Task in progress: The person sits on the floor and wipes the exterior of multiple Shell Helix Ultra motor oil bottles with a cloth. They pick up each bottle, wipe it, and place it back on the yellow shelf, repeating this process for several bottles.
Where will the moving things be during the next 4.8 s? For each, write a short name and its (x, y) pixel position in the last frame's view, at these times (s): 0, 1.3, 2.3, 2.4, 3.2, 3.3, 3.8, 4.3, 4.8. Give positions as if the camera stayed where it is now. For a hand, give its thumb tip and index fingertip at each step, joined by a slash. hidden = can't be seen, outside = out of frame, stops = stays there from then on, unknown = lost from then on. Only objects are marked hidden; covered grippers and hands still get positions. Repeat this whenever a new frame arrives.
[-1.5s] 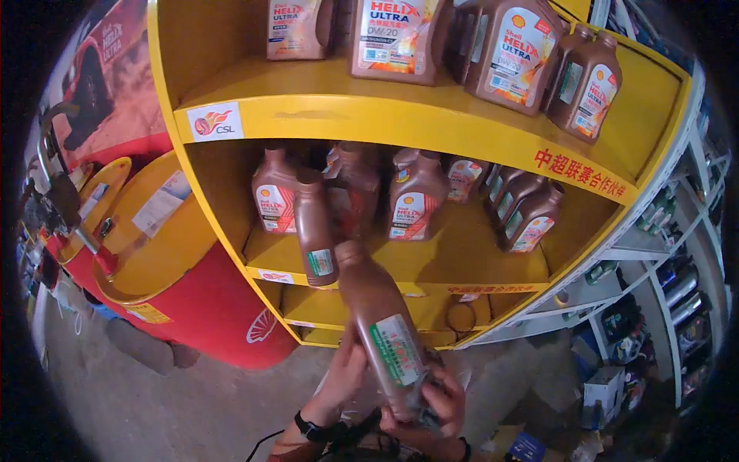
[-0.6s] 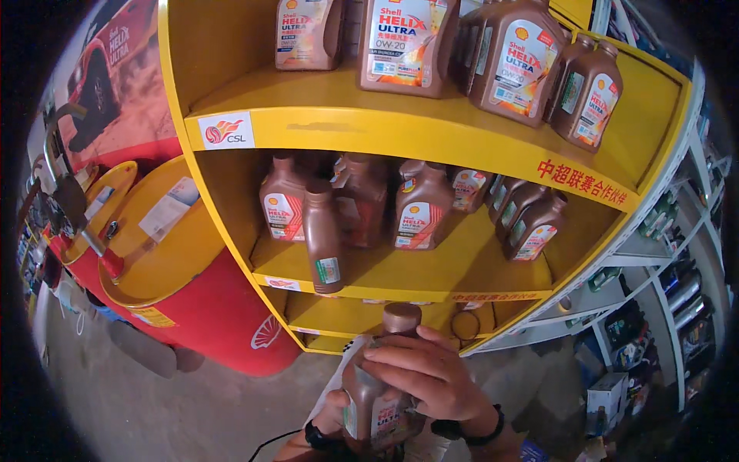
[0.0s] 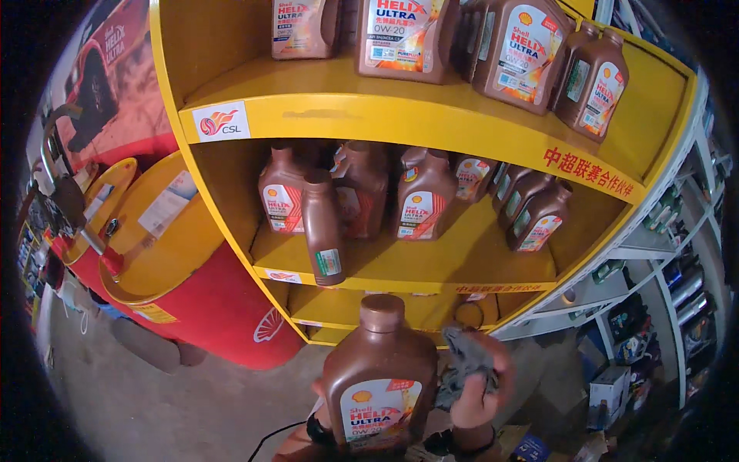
brown Shell Helix oil bottle: (380, 387) (381, 398) (393, 362) (393, 358) (388, 352) (388, 353) (381, 356) (382, 355) (373, 348)
gray wiping cloth: (464, 364) (433, 380) (371, 342) (374, 347) (357, 405) (357, 406) (454, 388) (389, 405) (391, 404)
left hand: (331, 365)/(382, 349) (337, 364)/(387, 352) (337, 359)/(385, 347) (333, 360)/(382, 349) (337, 343)/(392, 334) (332, 349)/(385, 338) (339, 337)/(382, 325) (335, 344)/(377, 328) (330, 353)/(364, 327)
right hand: (444, 373)/(457, 351) (420, 410)/(428, 390) (379, 399)/(360, 366) (375, 406)/(355, 376) (347, 444)/(337, 426) (343, 438)/(333, 420) (428, 409)/(454, 384) (378, 420)/(379, 408) (376, 417)/(373, 407)

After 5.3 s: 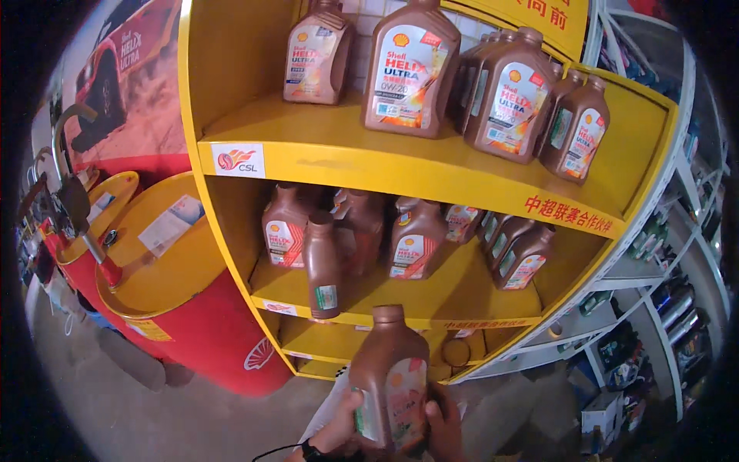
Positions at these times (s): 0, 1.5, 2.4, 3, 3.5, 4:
brown Shell Helix oil bottle: (389, 381) (404, 409) (367, 266) stops
brown Shell Helix oil bottle: (462, 222) (462, 222) (462, 222) (462, 222) (466, 242) (469, 263)
gray wiping cloth: (436, 400) hidden (470, 374) (453, 302) (449, 303) (457, 305)
left hand: (359, 388)/(375, 372) (408, 435)/(399, 391) (372, 280)/(345, 279) (479, 266)/(472, 242) (435, 213)/(451, 217) (466, 276)/(444, 256)
right hand: (431, 403)/(432, 380) (424, 407)/(426, 393) (490, 356)/(487, 349) (462, 296)/(469, 288) (451, 298)/(466, 286) (466, 295)/(475, 285)

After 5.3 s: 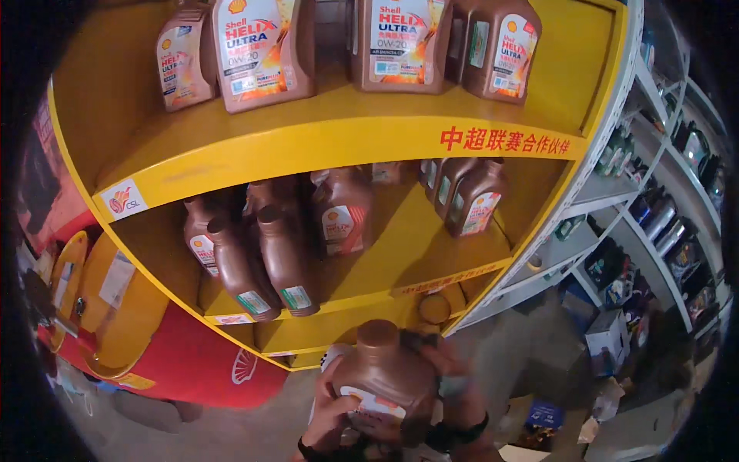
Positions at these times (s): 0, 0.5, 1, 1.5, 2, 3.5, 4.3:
brown Shell Helix oil bottle: (385, 387) (365, 377) (347, 369) (330, 379) (353, 389) (362, 391) (390, 382)
gray wiping cloth: (445, 372) (410, 353) (413, 379) (396, 412) (380, 408) (445, 367) (405, 373)
left hand: (360, 403)/(346, 361) (350, 394)/(340, 355) (336, 374)/(329, 349) (328, 389)/(315, 357) (369, 420)/(333, 377) (363, 406)/(339, 365) (390, 362)/(412, 363)
right hand: (414, 347)/(404, 323) (397, 379)/(405, 342) (414, 392)/(412, 368) (395, 428)/(391, 413) (385, 407)/(376, 404) (437, 367)/(428, 345) (396, 383)/(405, 351)

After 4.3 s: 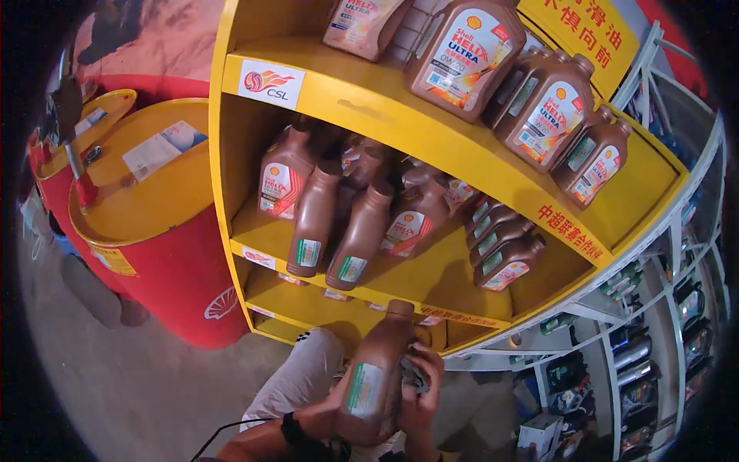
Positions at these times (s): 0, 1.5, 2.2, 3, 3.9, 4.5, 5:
brown Shell Helix oil bottle: (376, 379) (364, 406) (385, 406) (350, 375) (363, 377) (362, 359) (355, 365)
gray wiping cloth: (413, 372) (387, 348) (407, 405) (369, 378) (397, 351) (346, 410) (395, 414)
left hand: (378, 362)/(397, 371) (357, 358)/(377, 362) (364, 381)/(373, 362) (327, 393)/(355, 398) (319, 355)/(372, 355) (323, 339)/(368, 345) (324, 336)/(369, 343)
right hand: (402, 378)/(421, 353) (400, 361)/(388, 348) (385, 412)/(397, 400) (340, 427)/(359, 394) (387, 379)/(397, 336) (346, 443)/(337, 426) (387, 425)/(387, 421)

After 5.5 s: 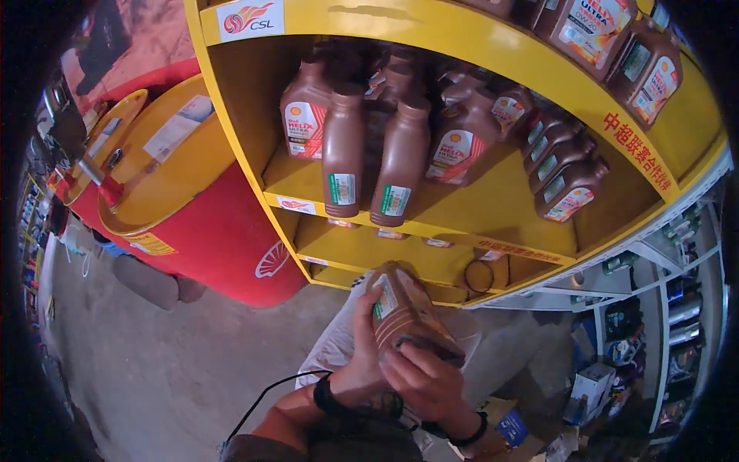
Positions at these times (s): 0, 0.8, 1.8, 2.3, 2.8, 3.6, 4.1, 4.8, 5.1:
brown Shell Helix oil bottle: (410, 318) (392, 300) (399, 301) (450, 285) (414, 293) (491, 255) (460, 171) (440, 160) (440, 166)
gray wiping cloth: (409, 344) (471, 379) (438, 351) (492, 346) hidden hidden (462, 235) (470, 220) (499, 192)
left hand: (373, 290)/(416, 291) (381, 283)/(401, 291) (361, 310)/(400, 288) (391, 318)/(381, 272) (394, 317)/(392, 283) (468, 292)/(455, 210) (457, 220)/(426, 160) (429, 219)/(406, 189) (468, 254)/(482, 220)
right hand: (391, 382)/(382, 370) (464, 378)/(469, 364) (448, 360)/(445, 342) (454, 355)/(481, 318) (380, 393)/(386, 370) (437, 296)/(447, 280) (438, 227)/(459, 215) (465, 219)/(473, 209) (502, 137)/(520, 124)

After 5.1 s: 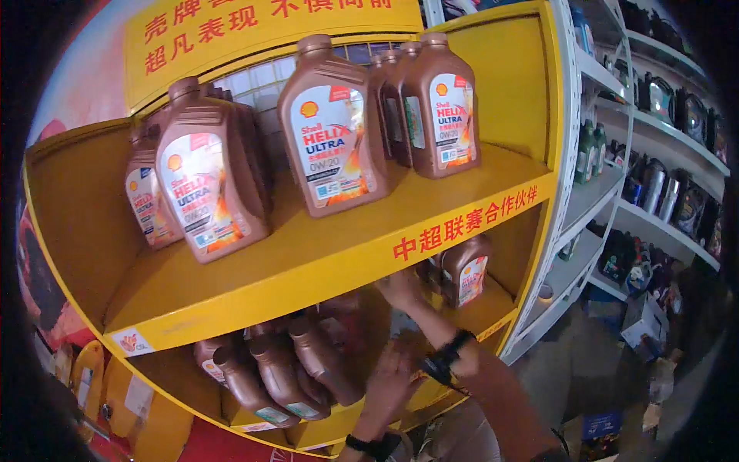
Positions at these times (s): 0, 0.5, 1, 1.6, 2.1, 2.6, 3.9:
brown Shell Helix oil bottle: hidden hidden (378, 315) (428, 459) outside outside outside
gray wiping cloth: (403, 321) (402, 307) (428, 308) (482, 417) outside outside outside
left hand: (413, 386)/(403, 356) (413, 388)/(401, 351) (416, 377)/(407, 346) (415, 461)/(425, 430) outside outside outside
right hand: (374, 277)/(380, 254) (390, 272)/(395, 248) (397, 290)/(408, 260) (459, 441)/(459, 391) outside outside outside

